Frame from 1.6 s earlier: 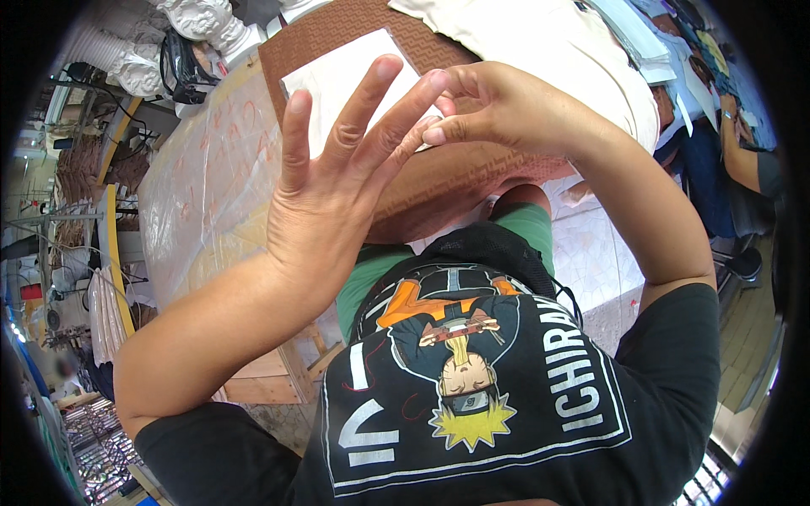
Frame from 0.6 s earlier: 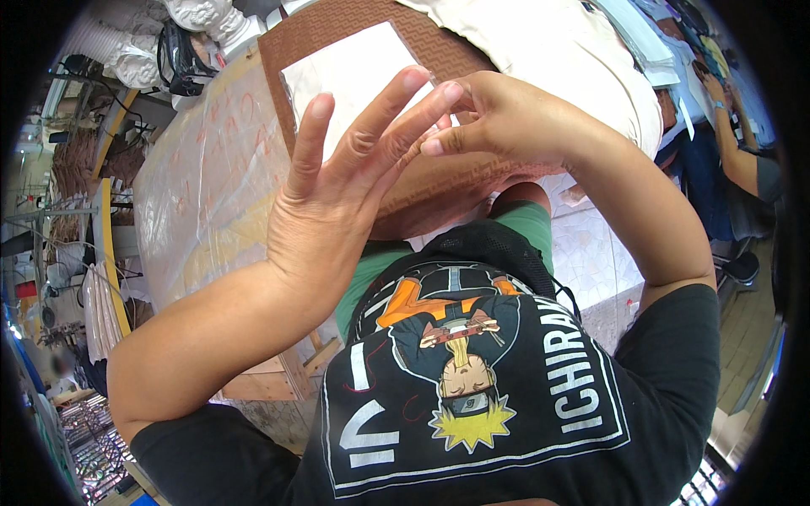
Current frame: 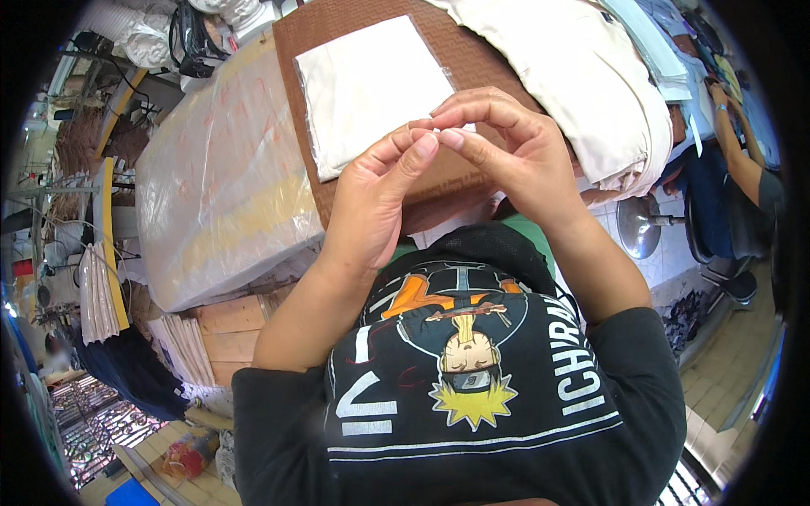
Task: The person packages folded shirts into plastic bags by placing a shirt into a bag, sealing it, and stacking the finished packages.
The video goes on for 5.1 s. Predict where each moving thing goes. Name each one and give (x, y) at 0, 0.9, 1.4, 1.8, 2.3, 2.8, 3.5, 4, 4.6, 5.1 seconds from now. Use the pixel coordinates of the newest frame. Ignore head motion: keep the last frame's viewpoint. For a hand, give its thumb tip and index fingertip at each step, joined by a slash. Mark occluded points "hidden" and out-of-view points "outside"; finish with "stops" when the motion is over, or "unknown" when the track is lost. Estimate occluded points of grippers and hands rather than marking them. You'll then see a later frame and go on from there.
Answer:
bagged cream shirt with navy tag: (377, 86) (377, 86) (377, 86) (377, 86) (377, 86) (377, 86) (365, 88) (340, 64) (394, 119) (420, 104)
left hand: (423, 139)/(436, 129) (434, 151)/(436, 139) (420, 146)/(426, 136) (449, 307)/(436, 295) (421, 395)/(460, 374) (390, 128)/(351, 95) (330, 150)/(292, 140) (247, 122)/(246, 105) (324, 163)/(303, 151) (358, 158)/(338, 137)
right hand: (449, 138)/(445, 123) (453, 139)/(455, 133) (445, 137)/(439, 130) (511, 297)/(522, 285) (692, 402)/(629, 394) (400, 138)/(392, 91) (351, 163)/(332, 138) outside (489, 115)/(498, 121) (487, 89)/(491, 80)

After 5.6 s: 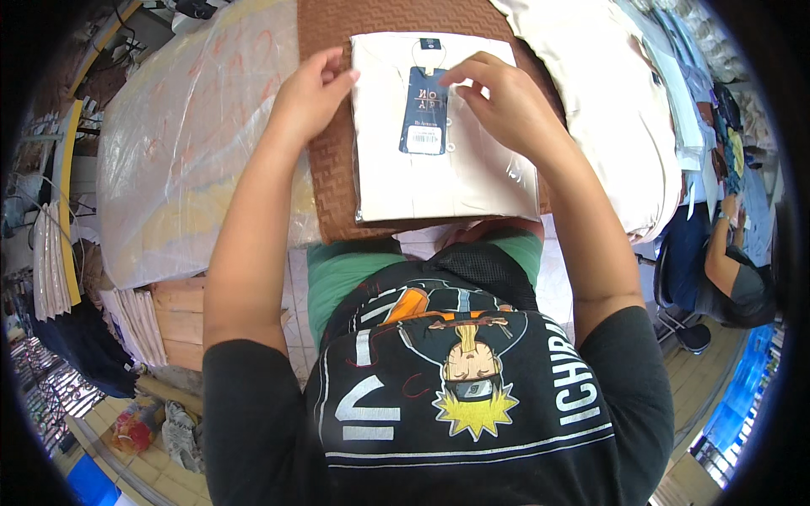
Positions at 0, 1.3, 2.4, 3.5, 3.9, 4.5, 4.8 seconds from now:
left hand: (355, 76)/(334, 54) (372, 50)/(372, 38) (419, 101)/(398, 60) (428, 74)/(404, 41) (429, 83)/(393, 47) (469, 110)/(452, 68) (413, 105)/(376, 75)
right hand: (464, 86)/(452, 81) (454, 130)/(443, 132) (457, 69)/(443, 66) (480, 65)/(487, 38) (485, 78)/(504, 50) (476, 111)/(497, 76) (526, 118)/(542, 98)

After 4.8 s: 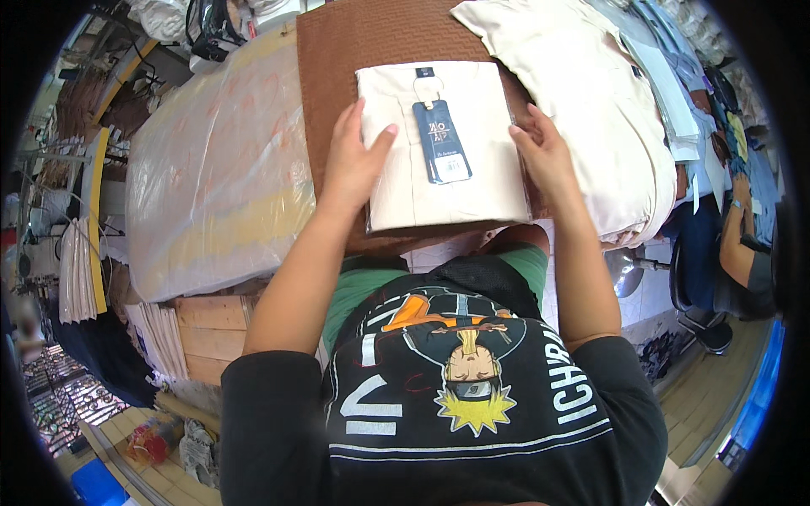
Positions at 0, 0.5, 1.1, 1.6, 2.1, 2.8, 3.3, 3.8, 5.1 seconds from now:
bagged cream shirt with navy tag: (440, 142) (411, 154) (375, 128) (367, 142) (383, 122) (403, 125) (403, 125) (403, 125) hidden
bagged cream shirt with navy tag: hidden hidden hidden (140, 352) (140, 352) (150, 339) (139, 338) (169, 206) (375, 141)
left hand: (399, 132)/(367, 108) (344, 165)/(339, 148) (322, 156)/(315, 140) (317, 154)/(319, 146) (285, 159)/(280, 142) (141, 293)/(150, 286) (143, 343)/(141, 347) (157, 275)/(153, 241) (306, 162)/(305, 155)
right hand: (506, 131)/(522, 111) (477, 163)/(480, 128) (436, 141)/(445, 116) (439, 155)/(437, 135) (459, 129)/(458, 114) (433, 53)/(436, 43) (382, 63)/(385, 53) (275, 122)/(242, 150) (447, 125)/(445, 96)

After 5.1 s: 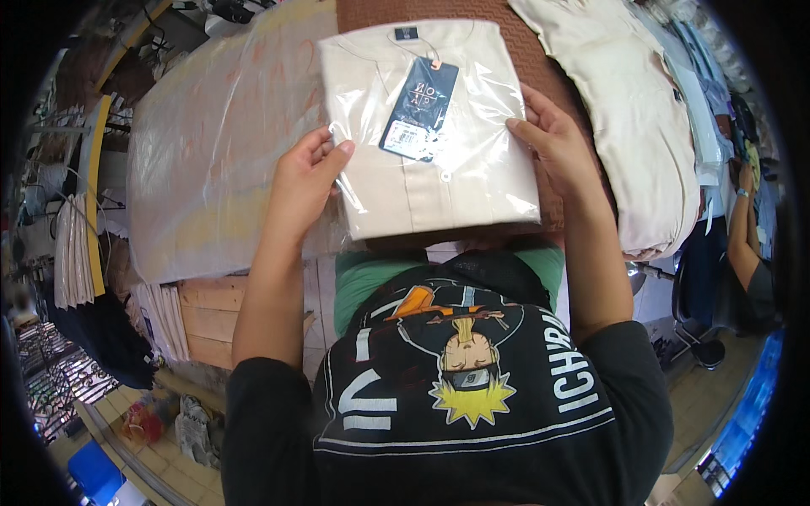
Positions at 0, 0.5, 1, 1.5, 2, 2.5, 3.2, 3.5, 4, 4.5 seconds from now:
bagged cream shirt with navy tag: (430, 129) (423, 122) (423, 122) (423, 122) (423, 122) (423, 122) (423, 122) (423, 122) (432, 130) (573, 110)
bagged cream shirt with navy tag: (144, 325) (144, 325) (144, 325) (153, 319) (173, 327) (119, 343) (226, 196) stops
left hand: (350, 144)/(345, 134) (299, 151)/(301, 139) (158, 296)/(163, 292) (158, 305)/(170, 305) (184, 319)/(193, 320) (136, 337)/(130, 337) (169, 221)/(167, 221) (163, 142)/(165, 130) (356, 150)/(342, 129) (512, 153)/(491, 94)
right hand: (507, 124)/(503, 91) (517, 103)/(529, 77) (371, 102)/(356, 56) (317, 105)/(295, 83) (310, 116)/(289, 95) (239, 406)/(212, 389) outside outside/(264, 500) (518, 124)/(529, 108) (619, 147)/(616, 126)

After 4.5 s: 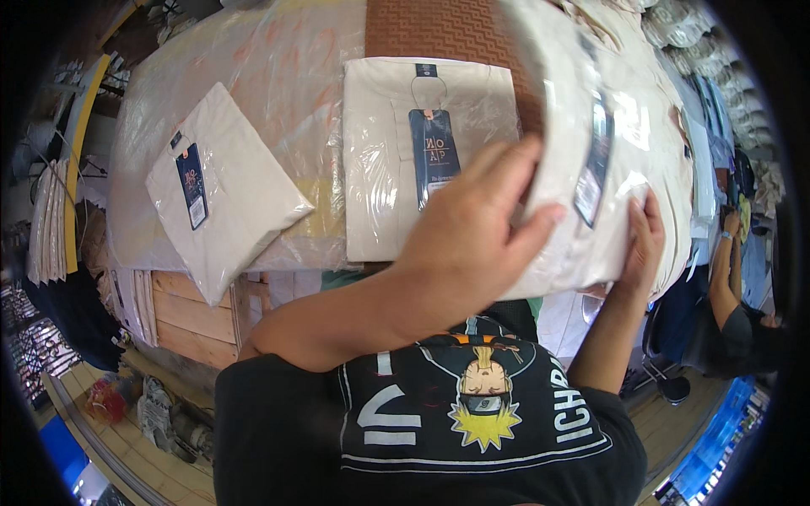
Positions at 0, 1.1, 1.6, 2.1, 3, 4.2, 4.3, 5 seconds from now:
bagged cream shirt with navy tag: (595, 158) (455, 132) (455, 132) (455, 132) hidden hidden hidden hidden
bagged cream shirt with navy tag: (218, 190) (232, 183) (209, 199) (63, 137) (450, 145) (443, 134) stops
bagged cream shirt with navy tag: (122, 295) (122, 295) (122, 295) (122, 295) (122, 295) (127, 292) (127, 293) (112, 339)
left hand: (544, 208)/(535, 140) (233, 113)/(219, 94) (161, 145)/(167, 130) unknown
right hand: (629, 200)/(629, 177) (565, 155)/(571, 134) (483, 201)/(479, 163) (234, 186)/(278, 46) (512, 126)/(518, 98) (522, 57)/(534, 16) (520, 56)/(531, 18) (148, 317)/(153, 277)

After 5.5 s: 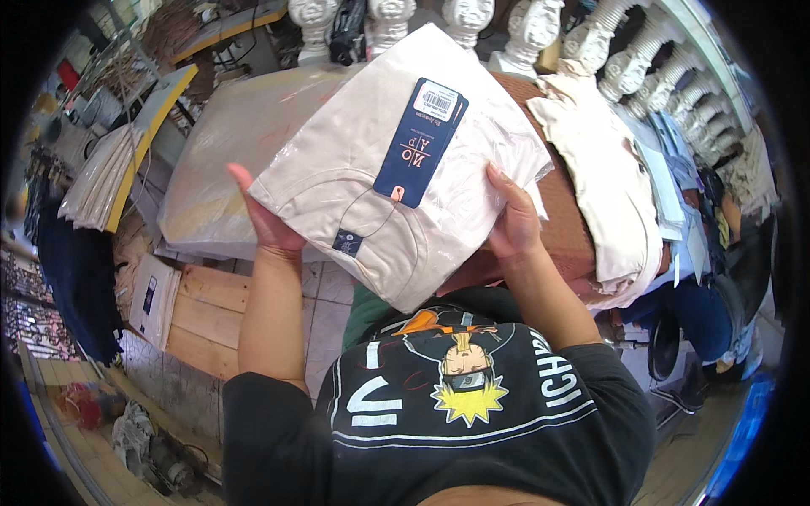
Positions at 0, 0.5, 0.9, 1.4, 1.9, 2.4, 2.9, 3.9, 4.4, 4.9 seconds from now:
bagged cream shirt with navy tag: (402, 164) (512, 158) (519, 151) (501, 131) (479, 160) (472, 155) (447, 142) (447, 142) (447, 142) hidden
bagged cream shirt with navy tag: (152, 297) (152, 297) (152, 297) (152, 297) (152, 297) (152, 297) (152, 297) (144, 301) (179, 222) (353, 183)
left hand: (230, 169)/(305, 130) (300, 68)/(403, 78) (340, 17)/(447, 53) (437, 104)/(425, 99) (417, 140)/(412, 141) (416, 136)/(407, 135) (209, 209)/(210, 203) (148, 307)/(145, 310) (152, 281)/(151, 239) (262, 224)/(285, 202)
right hand: (491, 165)/(475, 146) (561, 172)/(541, 154) (585, 126)/(559, 112) (531, 103)/(532, 92) (510, 156)/(506, 144) (513, 156)/(512, 144) (533, 143)/(537, 120) (519, 112)/(520, 91) (326, 147)/(311, 124) (435, 173)/(427, 145)

